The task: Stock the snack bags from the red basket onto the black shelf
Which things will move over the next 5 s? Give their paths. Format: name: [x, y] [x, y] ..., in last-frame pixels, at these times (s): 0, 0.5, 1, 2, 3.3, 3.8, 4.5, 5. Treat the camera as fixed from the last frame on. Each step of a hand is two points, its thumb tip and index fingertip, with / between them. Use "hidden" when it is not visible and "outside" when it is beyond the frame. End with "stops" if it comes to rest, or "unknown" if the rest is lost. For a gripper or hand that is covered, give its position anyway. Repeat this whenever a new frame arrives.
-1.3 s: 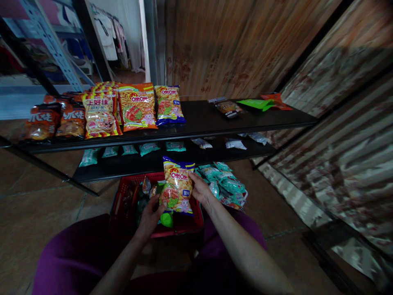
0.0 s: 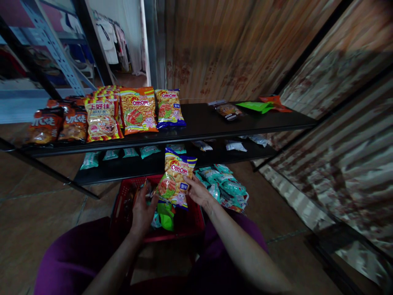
blue-edged yellow Mimi snack bag: [177, 178] [160, 188] [152, 184] [157, 192] [181, 182] [162, 191] [181, 122] [177, 106]
left hand: [161, 195]/[155, 185] [156, 187]/[152, 180] [146, 183]/[150, 177] [145, 173]/[147, 174] unknown
right hand: [182, 178]/[182, 171] [180, 185]/[177, 174] [174, 194]/[174, 187] [176, 203]/[173, 187] [188, 193]/[185, 180] [173, 210]/[174, 188] [187, 141]/[188, 135] [183, 118]/[183, 114]

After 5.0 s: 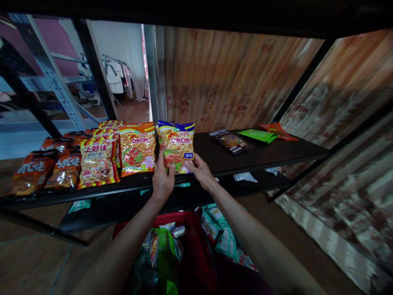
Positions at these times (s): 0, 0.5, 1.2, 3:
left hand: [174, 165]/[164, 151] [174, 167]/[163, 154] [172, 165]/[163, 150] [179, 165]/[173, 151]
right hand: [185, 162]/[184, 155] [185, 162]/[185, 152] [184, 157]/[186, 148] [192, 131]/[187, 136]

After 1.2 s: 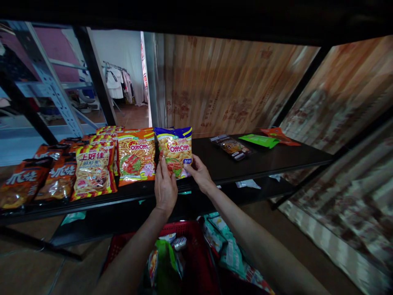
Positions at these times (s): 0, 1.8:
blue-edged yellow Mimi snack bag: [174, 152] [179, 160]
left hand: [173, 174]/[164, 158] [180, 174]/[173, 158]
right hand: [185, 165]/[187, 155] [192, 137]/[187, 143]

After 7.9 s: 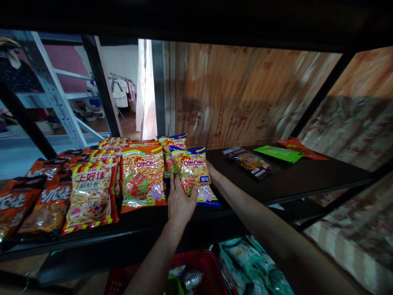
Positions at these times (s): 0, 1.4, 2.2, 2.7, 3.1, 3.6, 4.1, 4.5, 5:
blue-edged yellow Mimi snack bag: [193, 175] [184, 170] [182, 171] [184, 172] [184, 172] [184, 171] [182, 174] stops
left hand: [193, 186]/[178, 174] [187, 195]/[178, 176] [182, 199]/[179, 181] [181, 201]/[180, 183] [182, 199]/[179, 182] [181, 199]/[176, 181] [178, 212]/[171, 192] [175, 212]/[171, 193] [178, 204]/[176, 186]

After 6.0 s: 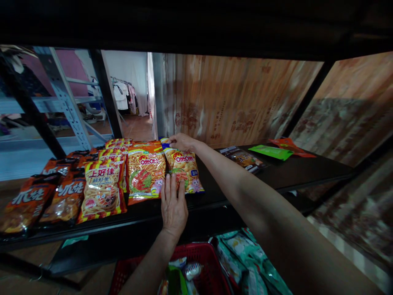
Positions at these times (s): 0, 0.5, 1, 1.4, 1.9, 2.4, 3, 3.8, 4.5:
left hand: [179, 196]/[183, 180] [182, 197]/[182, 180] [182, 197]/[182, 180] [181, 196]/[181, 180] [182, 199]/[182, 183] [180, 208]/[180, 189] [175, 212]/[174, 195] [179, 204]/[176, 186] [180, 205]/[177, 187]
right hand: [171, 147]/[167, 149] [169, 146]/[166, 146] [169, 145]/[167, 145] [180, 144]/[177, 140] [198, 167]/[198, 158] [188, 178]/[182, 170] [199, 202]/[193, 191] [194, 173]/[193, 165] [192, 175]/[193, 168]

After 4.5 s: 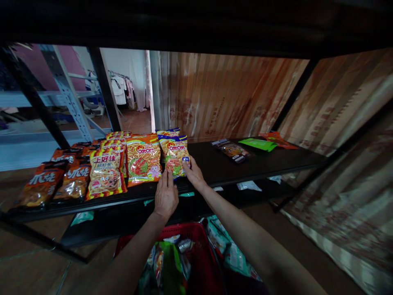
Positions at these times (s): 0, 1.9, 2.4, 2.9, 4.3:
orange Mimi snack bag: [144, 160] [143, 159] [143, 158] [142, 159] [151, 171]
left hand: [173, 186]/[171, 171] [146, 196]/[146, 183] [144, 195]/[145, 183] [144, 195]/[145, 184] [143, 184]/[147, 178]
right hand: [184, 162]/[186, 156] [152, 172]/[153, 161] [156, 162]/[156, 159] [152, 161]/[153, 161] [166, 169]/[169, 170]

